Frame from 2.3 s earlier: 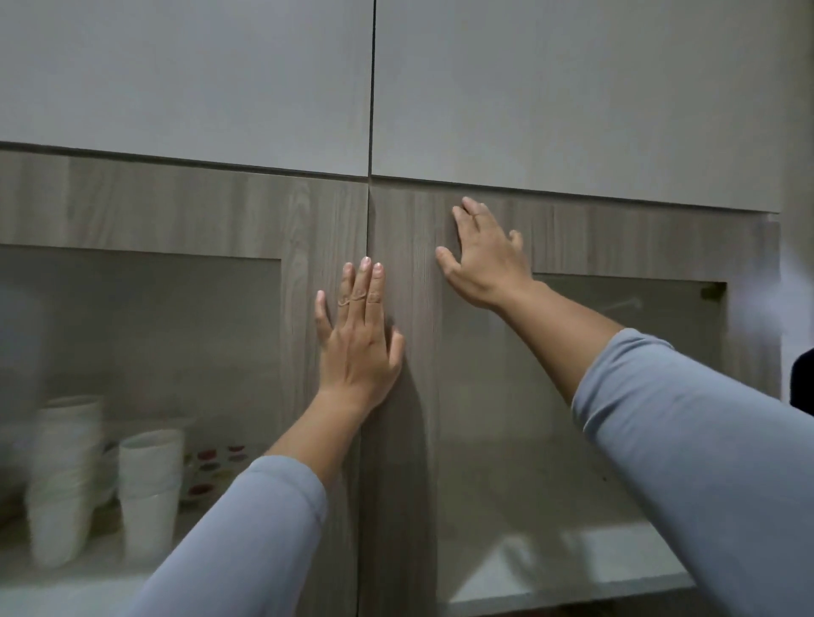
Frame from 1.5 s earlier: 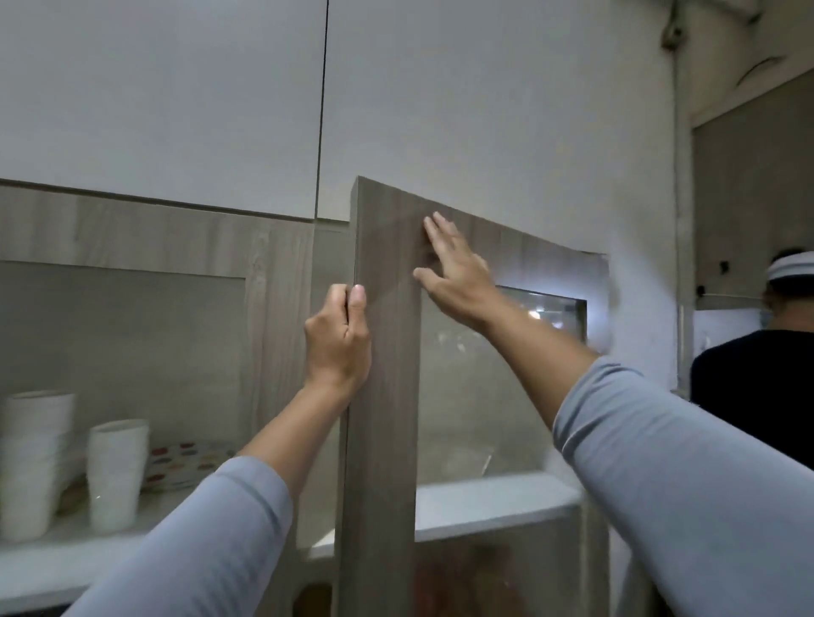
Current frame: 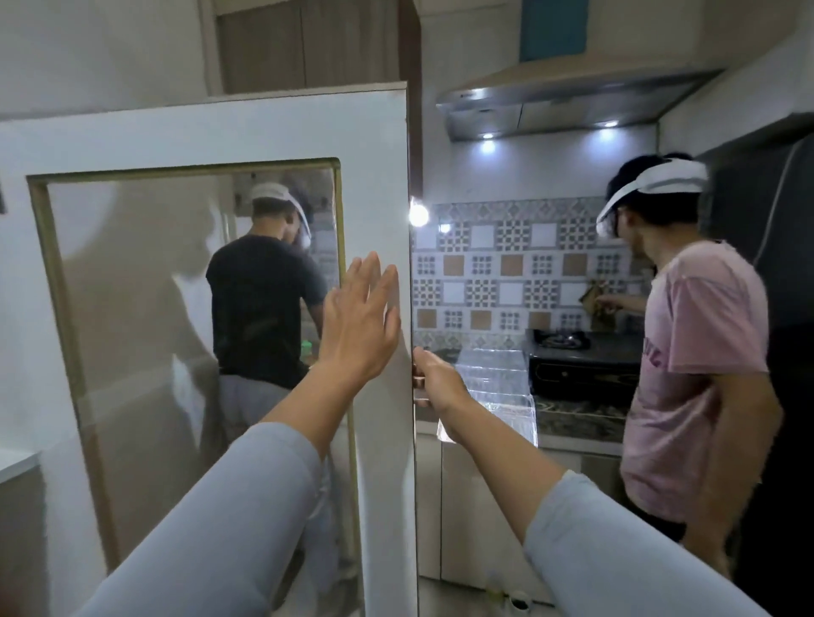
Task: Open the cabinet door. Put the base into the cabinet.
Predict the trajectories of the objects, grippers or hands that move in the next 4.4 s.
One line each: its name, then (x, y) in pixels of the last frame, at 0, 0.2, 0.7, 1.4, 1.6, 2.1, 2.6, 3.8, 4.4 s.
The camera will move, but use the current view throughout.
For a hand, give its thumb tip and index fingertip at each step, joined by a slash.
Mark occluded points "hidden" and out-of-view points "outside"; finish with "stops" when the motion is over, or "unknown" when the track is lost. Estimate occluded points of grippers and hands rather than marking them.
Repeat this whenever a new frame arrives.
wood-framed glass cabinet door: (229, 426) (232, 411) (233, 444) (204, 385) stops
left hand: (394, 301)/(389, 258) (396, 303)/(393, 261) (365, 318)/(358, 279) unknown
right hand: (413, 349)/(394, 359) (417, 341)/(398, 348) (418, 345)/(403, 354) outside unknown

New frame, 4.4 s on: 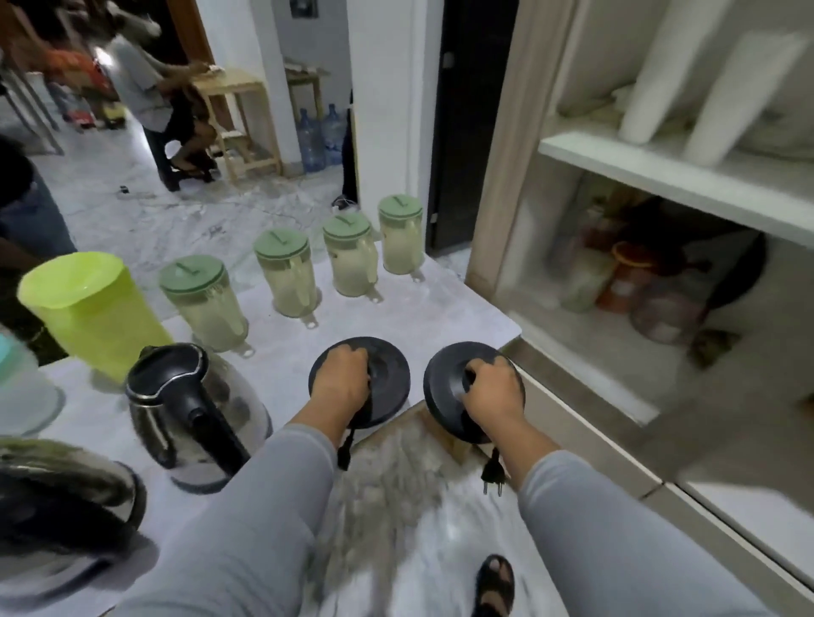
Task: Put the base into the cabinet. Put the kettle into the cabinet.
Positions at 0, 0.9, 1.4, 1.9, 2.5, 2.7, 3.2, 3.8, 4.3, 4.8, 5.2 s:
round black kettle base: (360, 380) outside outside outside outside outside outside outside outside outside hidden
round black kettle base: (473, 391) hidden hidden outside outside outside outside outside stops
left hand: (362, 369)/(359, 359) outside outside outside outside outside outside outside outside outside (586, 493)/(571, 410)

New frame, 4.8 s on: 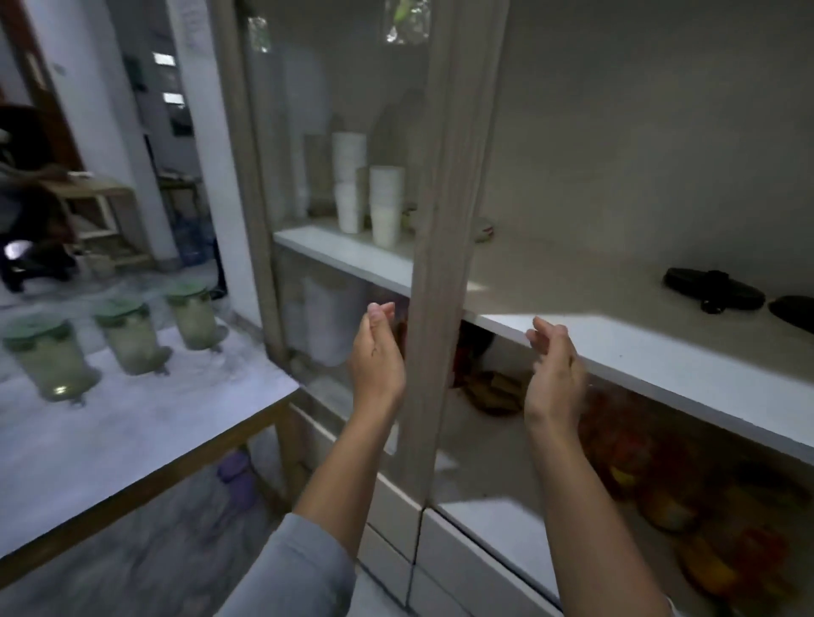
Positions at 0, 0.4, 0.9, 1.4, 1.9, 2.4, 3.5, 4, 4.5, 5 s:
steel kettle with black handle: hidden outside outside outside outside outside (241, 359) (567, 266) (688, 149) (741, 182)
steel kettle with black handle: hidden outside outside outside outside outside (497, 531) outside outside outside
left hand: (375, 302)/(399, 299) outside outside outside outside outside (188, 370)/(207, 412) (601, 265)/(576, 298) (725, 137)/(702, 167) (781, 147)/(762, 178)
right hand: (562, 328)/(537, 315) (209, 350)/(185, 349) outside outside outside outside (451, 558)/(443, 604) outside outside outside

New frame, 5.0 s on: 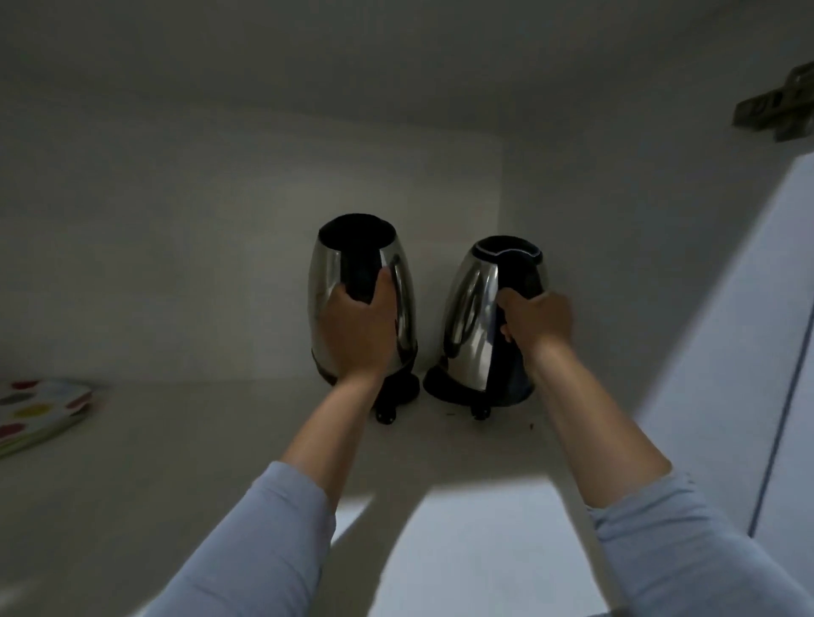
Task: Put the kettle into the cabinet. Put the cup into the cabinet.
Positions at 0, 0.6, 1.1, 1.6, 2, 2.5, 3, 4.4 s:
steel kettle with black handle: (361, 302) (379, 323) stops
steel kettle with black handle: (493, 318) (471, 325) stops
left hand: (379, 261)/(377, 292) (406, 277)/(406, 302) (411, 274)/(410, 302) (389, 285)/(379, 299) (308, 340)/(323, 345) (91, 488)/(144, 468) unknown
right hand: (499, 294)/(506, 317) (477, 296)/(486, 307) (474, 299)/(478, 306) (485, 286)/(499, 278) (464, 350)/(454, 341) (363, 453)/(344, 432) outside unknown

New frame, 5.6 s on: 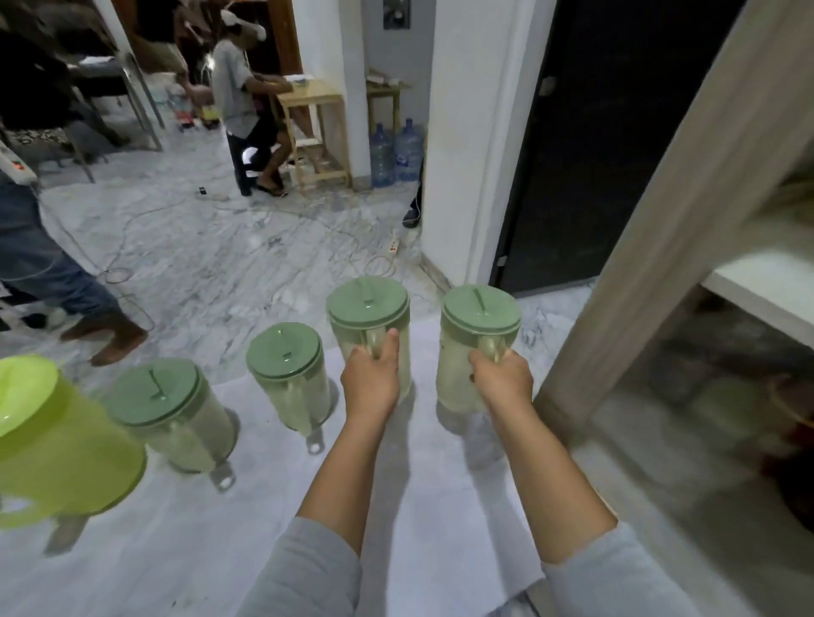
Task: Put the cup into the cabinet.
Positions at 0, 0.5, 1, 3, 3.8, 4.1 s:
green lidded plastic cup: (476, 347) (608, 499) hidden hidden hidden hidden
green lidded plastic cup: (371, 340) (435, 425) outside hidden outside outside
left hand: (391, 327)/(390, 356) (462, 434)/(450, 457) unknown
right hand: (472, 353)/(474, 358) (603, 530)/(601, 527) unknown

